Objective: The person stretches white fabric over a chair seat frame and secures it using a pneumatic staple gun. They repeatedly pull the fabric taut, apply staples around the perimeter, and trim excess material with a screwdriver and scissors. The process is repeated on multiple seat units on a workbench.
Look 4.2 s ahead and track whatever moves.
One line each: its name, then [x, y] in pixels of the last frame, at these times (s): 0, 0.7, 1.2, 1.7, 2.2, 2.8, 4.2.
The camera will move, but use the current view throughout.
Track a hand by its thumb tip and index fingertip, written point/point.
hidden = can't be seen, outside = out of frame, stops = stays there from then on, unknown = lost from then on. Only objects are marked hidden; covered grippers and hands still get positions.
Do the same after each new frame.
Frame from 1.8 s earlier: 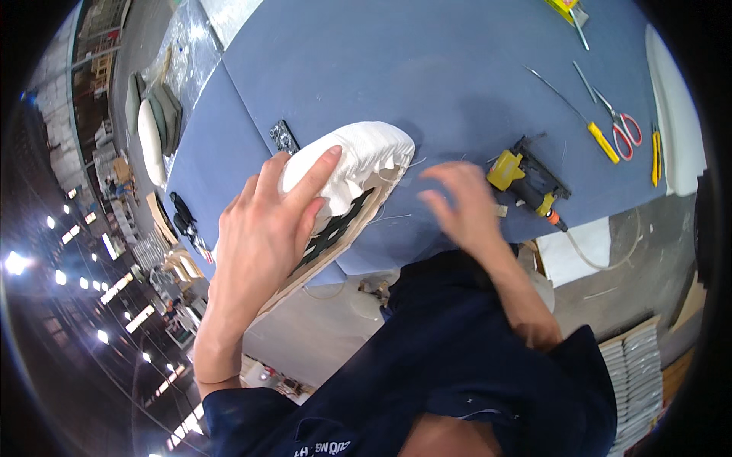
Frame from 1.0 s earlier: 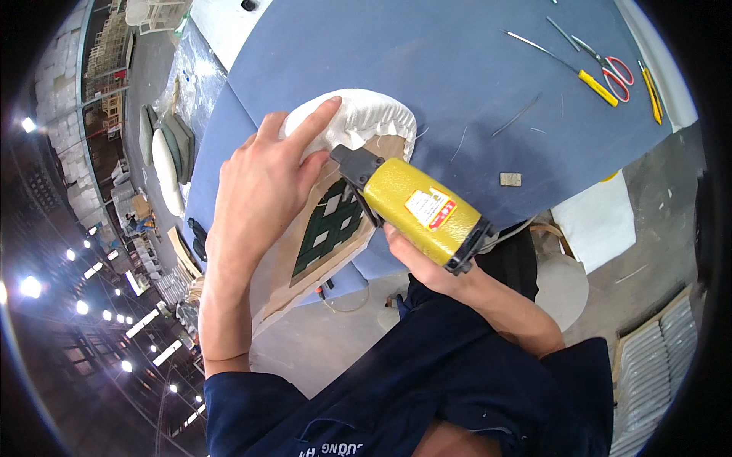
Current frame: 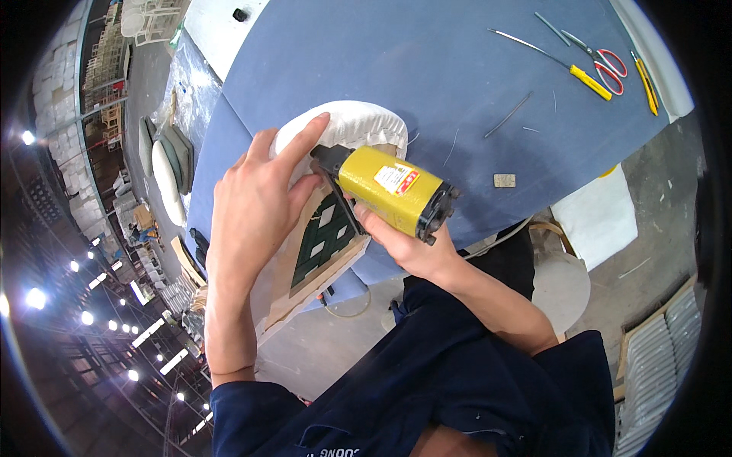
white upholstered chair seat: [316, 210] [317, 207] [321, 211] [323, 203] [322, 201] [325, 204] [347, 219]
yellow pneumatic staple gun: [384, 190] [388, 200] [388, 200] [388, 190] [384, 191] [406, 192] [533, 153]
left hand: [310, 178]/[324, 118] [296, 181]/[323, 119] [297, 181]/[324, 122] [305, 178]/[324, 121] [306, 177]/[326, 119] [303, 185]/[322, 122] [369, 277]/[311, 198]
right hand: [358, 215]/[352, 198] [355, 231]/[351, 216] [358, 226]/[355, 208] [358, 216]/[353, 200] [359, 218]/[355, 201] [367, 217]/[365, 204] [408, 205]/[360, 221]

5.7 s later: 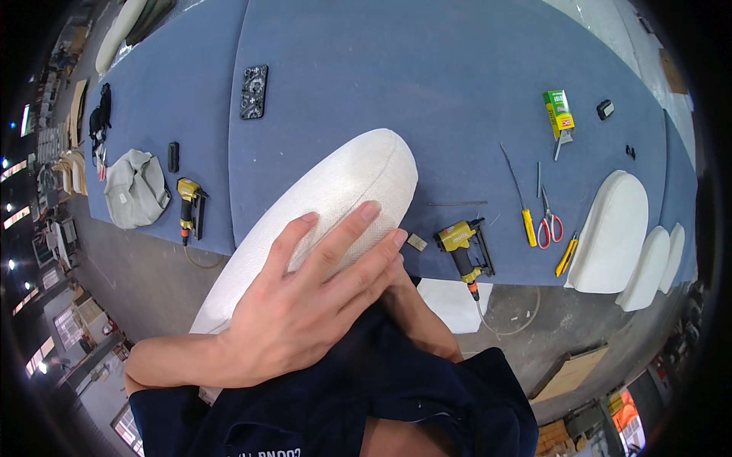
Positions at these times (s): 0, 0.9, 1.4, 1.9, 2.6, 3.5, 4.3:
white upholstered chair seat: [326, 217] [327, 207] [310, 210] [290, 191] [285, 184] [276, 197] [282, 193]
yellow pneumatic staple gun: [463, 246] [463, 246] [463, 246] [463, 246] [466, 243] [363, 233] [350, 218]
left hand: [345, 301]/[383, 267] [320, 227]/[356, 166] [333, 268]/[387, 202] [291, 218]/[349, 162] [246, 154]/[304, 116] [261, 161]/[312, 120] [254, 155]/[306, 118]
right hand: [359, 234]/[322, 207] [380, 234]/[319, 189] [418, 247]/[317, 185] [355, 229]/[311, 195] [445, 256]/[476, 237] [300, 246]/[310, 216] [305, 236]/[312, 211]

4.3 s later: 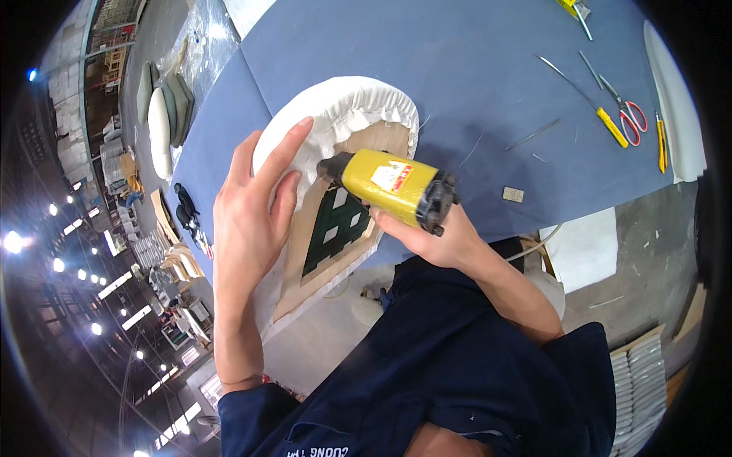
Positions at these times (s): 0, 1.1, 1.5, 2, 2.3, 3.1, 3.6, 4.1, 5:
white upholstered chair seat: [326, 194] [323, 186] [326, 186] [323, 186] [321, 188] [326, 178] [312, 223] [378, 248] [367, 252]
yellow pneumatic staple gun: [389, 189] [384, 170] [381, 185] [389, 182] [386, 209] [365, 238] [509, 175] [509, 213] [509, 213]
left hand: [290, 174]/[308, 124] [287, 176]/[306, 125] [288, 176]/[305, 125] [288, 176]/[302, 121] [298, 181]/[313, 121] [289, 200]/[310, 122] [317, 271]/[253, 170] [384, 316]/[339, 234] [326, 253]/[352, 188]
right hand: [372, 226]/[370, 200] [359, 223]/[354, 192] [369, 221]/[364, 199] [373, 230]/[382, 173] [371, 255]/[362, 179] [369, 266]/[362, 218] [507, 189]/[510, 158] [445, 245]/[407, 226] [416, 233]/[395, 217]

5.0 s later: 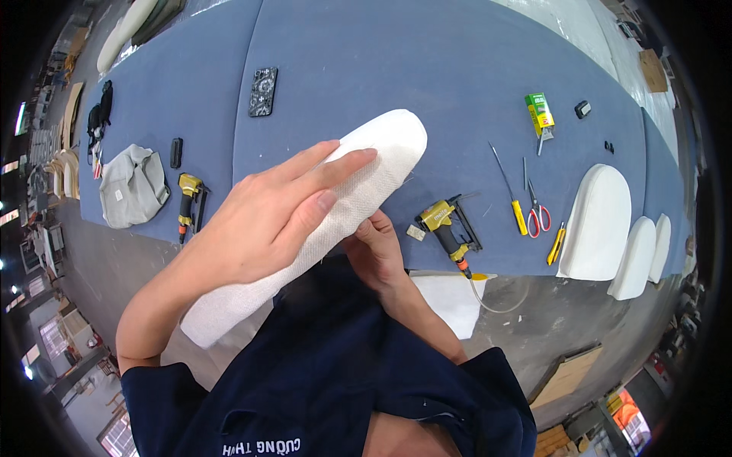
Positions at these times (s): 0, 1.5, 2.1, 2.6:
white upholstered chair seat: [326, 217] [281, 153] [279, 150] [282, 147]
yellow pneumatic staple gun: [447, 226] [404, 197] [333, 169] [334, 176]
left hand: [325, 194]/[365, 155] [264, 120]/[304, 75] [260, 126]/[306, 78] [265, 126]/[309, 79]
right hand: [361, 221]/[344, 202] [379, 208]/[396, 175] [296, 198]/[315, 156] [306, 206]/[330, 163]

